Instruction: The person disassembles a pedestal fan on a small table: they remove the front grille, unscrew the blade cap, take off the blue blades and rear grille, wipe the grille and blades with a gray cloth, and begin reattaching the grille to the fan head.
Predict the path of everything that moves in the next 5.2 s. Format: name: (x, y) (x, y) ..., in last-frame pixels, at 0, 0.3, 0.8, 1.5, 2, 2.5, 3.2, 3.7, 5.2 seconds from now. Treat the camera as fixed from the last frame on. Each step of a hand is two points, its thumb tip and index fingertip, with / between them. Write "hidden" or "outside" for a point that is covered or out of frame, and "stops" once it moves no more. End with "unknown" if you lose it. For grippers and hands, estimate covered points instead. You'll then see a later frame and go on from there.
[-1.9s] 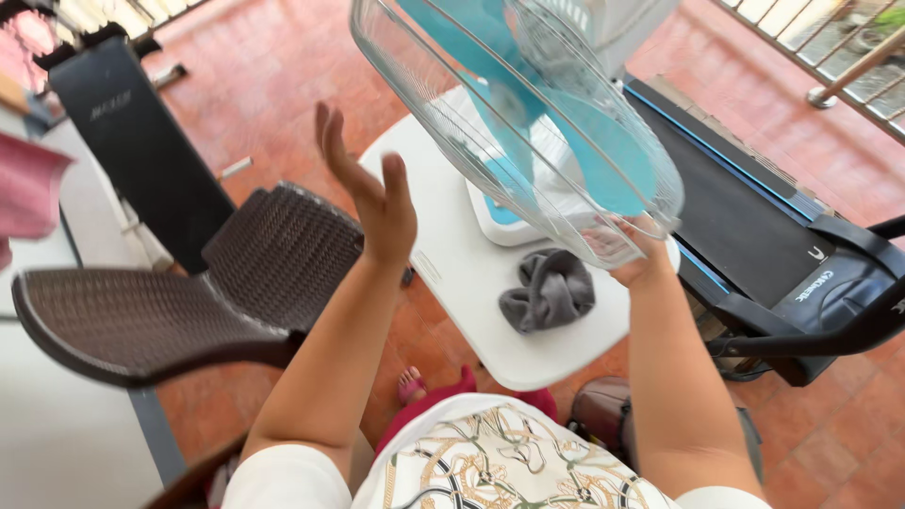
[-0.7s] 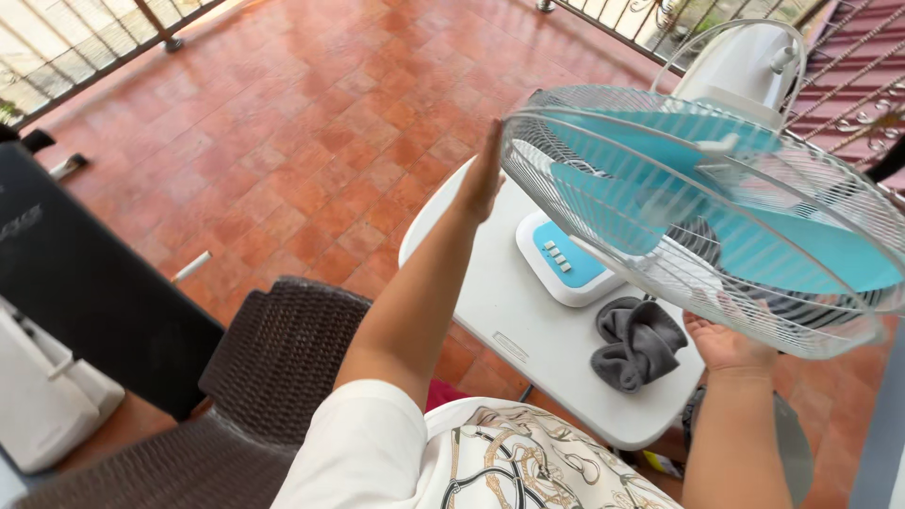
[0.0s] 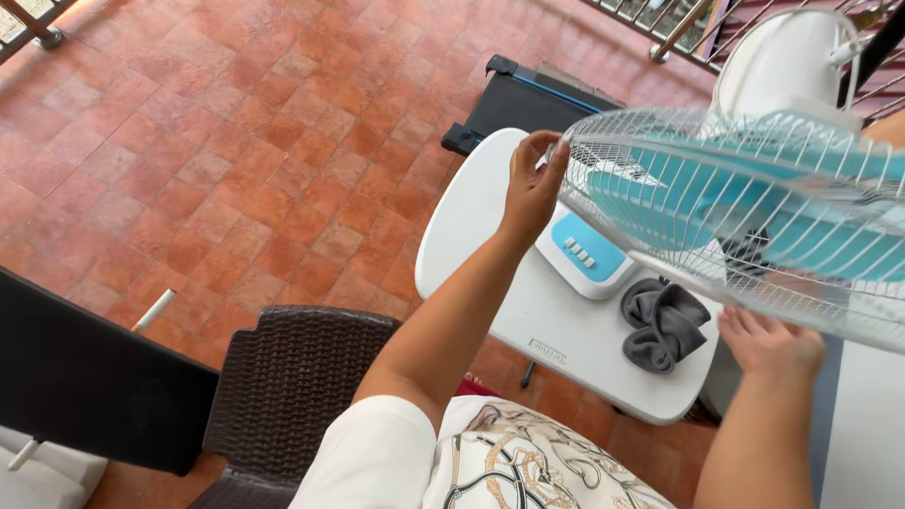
white front fan grille: (735, 262) (728, 259) (709, 290) (715, 303) (719, 310) (758, 269) (762, 134) (762, 134) (663, 126)
white rear fan grille: (756, 163) (742, 154) (705, 210) (656, 233) (648, 218) (757, 206) outside outside hidden
blue three-blade fan propeller: (749, 198) (748, 195) (740, 238) (693, 247) (699, 250) (742, 215) (740, 114) stops
white fan body with motor and blue-panel base: (636, 219) (637, 220) (619, 244) (659, 267) (635, 270) (641, 239) (708, 60) stops
left hand: (565, 150)/(563, 139) (556, 149)/(553, 136) (537, 177)/(561, 166) (605, 154)/(612, 139) (588, 176)/(605, 158) (575, 121)/(597, 131) (646, 89)/(654, 95) (690, 91)/(749, 32) unknown
right hand: (823, 314)/(782, 295) (778, 217)/(765, 189) (647, 192)/(645, 151) unknown

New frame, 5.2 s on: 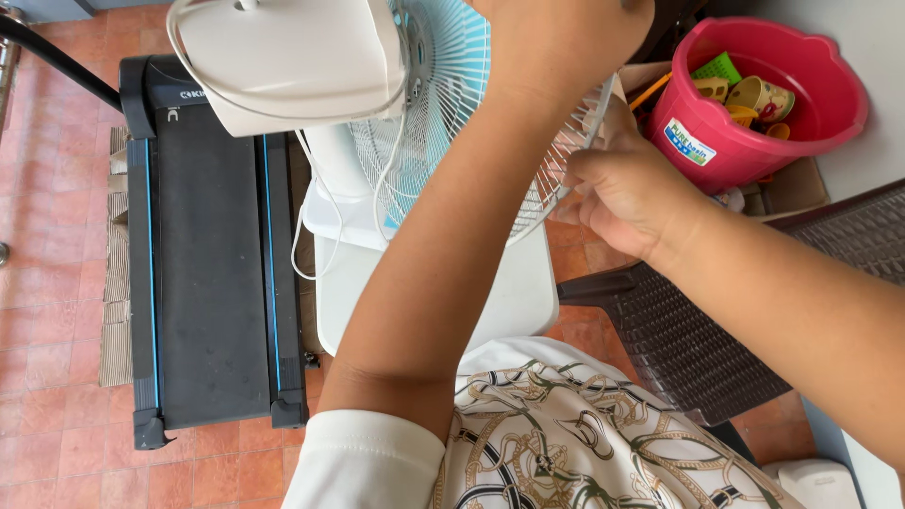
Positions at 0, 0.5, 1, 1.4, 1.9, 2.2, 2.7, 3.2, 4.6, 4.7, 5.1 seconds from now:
white front fan grille: (573, 148) (618, 114) (575, 163) (593, 159) (540, 200) (504, 216) (460, 261) (456, 293) (423, 346) (420, 343) (417, 359)
white rear fan grille: hidden hidden hidden (466, 145) (446, 221) (434, 161) (419, 80) stops
white fan body with motor and blue-panel base: (332, 148) (332, 148) (332, 148) (332, 148) (332, 148) (332, 148) (332, 148) (332, 148) (348, 150) (358, 146) (394, 146)
right hand: (568, 175)/(579, 83) (581, 176)/(573, 101) (497, 215)/(516, 173) (514, 242)/(495, 205) (537, 321)/(501, 302) (551, 344)/(511, 328) (564, 329)/(540, 349) (561, 282)/(537, 277) (402, 243)/(374, 219) (420, 244)/(381, 218) (445, 220)/(416, 202)

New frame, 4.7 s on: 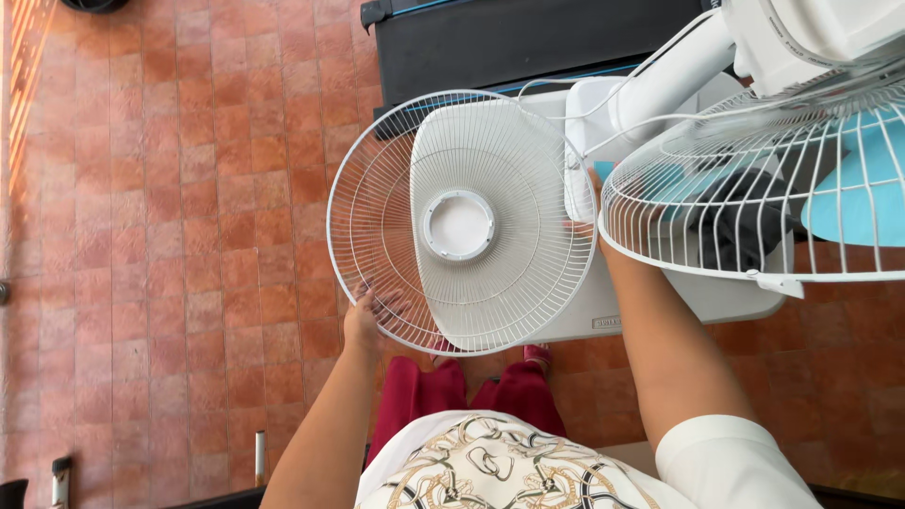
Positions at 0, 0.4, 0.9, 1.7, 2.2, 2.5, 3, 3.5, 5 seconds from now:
white front fan grille: (460, 225) (443, 222) (421, 239) stops
white rear fan grille: (771, 170) (771, 170) (771, 170) (771, 170) (831, 41) (898, 39) outside outside outside
blue three-blade fan propeller: (848, 181) (848, 181) (848, 181) (848, 181) (848, 181) (848, 181) (848, 181) (848, 181) (892, 91)
small translucent white blade cap: hidden hidden (712, 84) (741, 119) (743, 124) (752, 125) (733, 89) (742, 86) (762, 92)
white fan body with motor and blue-panel base: (651, 99) (643, 137) (643, 137) (643, 137) (701, 178) (694, 188) (676, 207) stops
left hand: (368, 291)/(368, 277) (343, 277)/(349, 277) (417, 235)/(363, 205) (652, 179)/(618, 115) (631, 134)/(580, 84) (628, 127)/(580, 82) (681, 121)/(694, 95) (812, 124)/(756, 94) (713, 129)/(670, 166)
right hand: (564, 213)/(594, 164) (594, 237)/(614, 200) (678, 173)/(682, 204) (732, 142)/(783, 96) (739, 164)/(790, 119) (742, 169)/(787, 118) (752, 136)/(748, 109) (751, 140)/(774, 89) (751, 112)/(784, 96)

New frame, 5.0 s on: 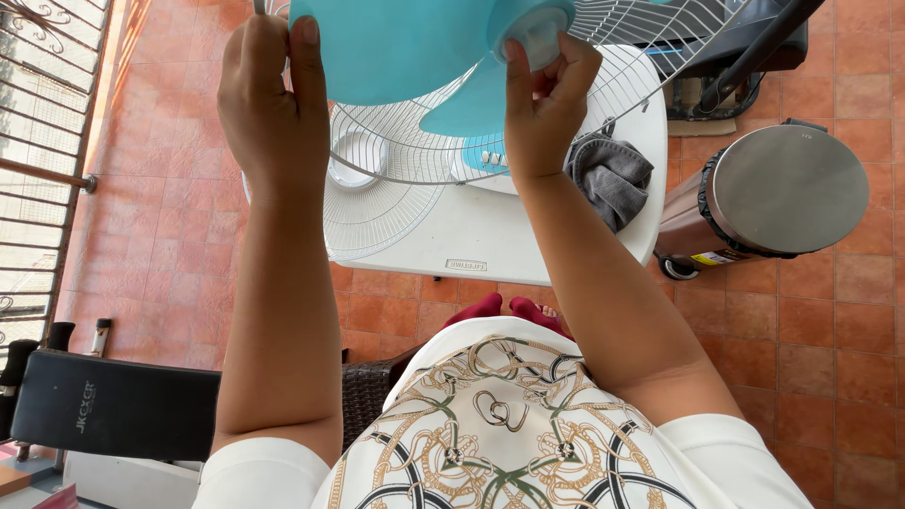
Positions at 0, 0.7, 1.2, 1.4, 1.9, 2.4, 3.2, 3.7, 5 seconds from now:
white rear fan grille: (509, 42) (497, 61) (492, 67) (493, 70) (490, 64) (479, 18) (395, 13) (389, 1) (444, 34)
blue three-blade fan propeller: (509, 28) (499, 47) (495, 52) (498, 58) (507, 49) (517, 29) (513, 43) (514, 40) (525, 37)
small translucent white blade cap: (537, 38) (532, 48) (532, 56) (534, 61) (532, 64) (508, 63) (406, 99) (426, 99) (545, 266)
left hand: (301, 28)/(299, 60) (292, 25)/(291, 31) (290, 29)/(288, 43) (292, 35)/(288, 43) (295, 26)/(288, 41) (269, 22)/(261, 53) (241, 38)/(238, 77) (237, 39)/(235, 76) (264, 36)/(261, 68)
right hand: (509, 54)/(549, 43) (505, 64)/(546, 44) (508, 73)/(549, 52) (510, 76)/(550, 56) (512, 80)/(552, 60) (488, 76)/(534, 49) (469, 92)/(509, 85) (483, 109)/(518, 84) (546, 266)/(561, 253)

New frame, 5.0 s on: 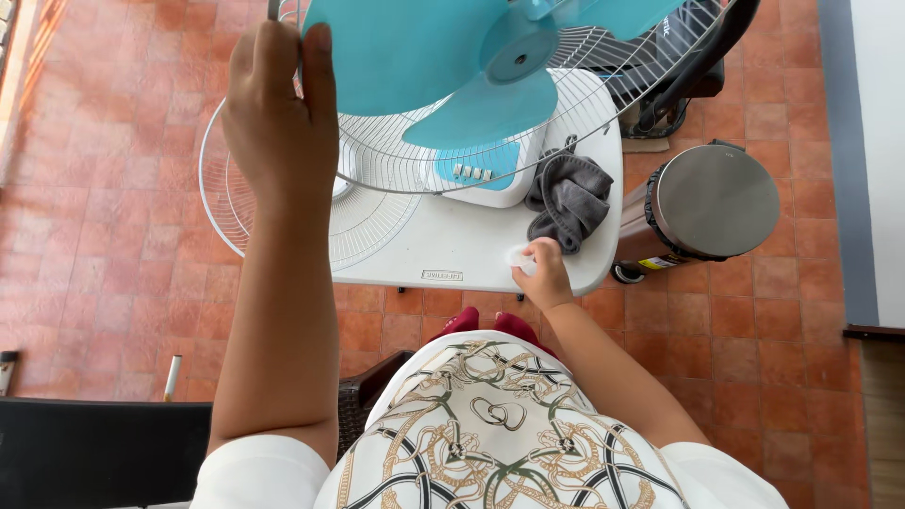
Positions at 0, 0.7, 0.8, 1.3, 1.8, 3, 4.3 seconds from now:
white rear fan grille: (516, 28) (539, 16) (537, 14) (529, 16) (531, 10) (536, 22) (525, 27)
blue three-blade fan propeller: (518, 49) (525, 57) (522, 60) (521, 67) (529, 74) (550, 89) (619, 177)
small translucent white blade cap: (522, 260) (536, 247) stops
left hand: (312, 30)/(300, 61) (325, 47)/(312, 81) (326, 45)/(310, 82) (342, 70)/(317, 82) (301, 68)/(329, 63) (326, 71)/(334, 53) (325, 87)/(338, 87)
right hand: (516, 264)/(529, 249) (537, 110)/(565, 69) (524, 92)/(546, 44) (519, 92)/(539, 39) (525, 104)/(544, 35) (570, 112)/(547, 75) (665, 178)/(613, 147)

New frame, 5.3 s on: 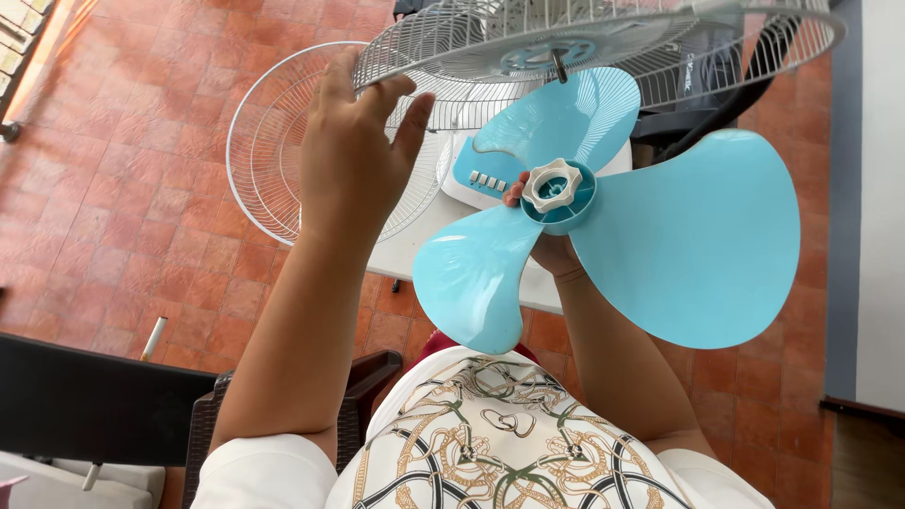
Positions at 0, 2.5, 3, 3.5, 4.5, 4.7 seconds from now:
white rear fan grille: (559, 49) hidden hidden (490, 45) (612, 51) (619, 123)
blue three-blade fan propeller: (559, 195) (545, 209) (467, 251) (351, 215) (410, 167) (410, 167)
white ridged grille lock nut: (552, 185) (420, 210) stops
right hand: (577, 190)/(525, 179) (575, 206)/(565, 216) (481, 275)/(523, 254) (328, 233)/(343, 200) (532, 216)/(549, 188) (557, 246)/(565, 225)

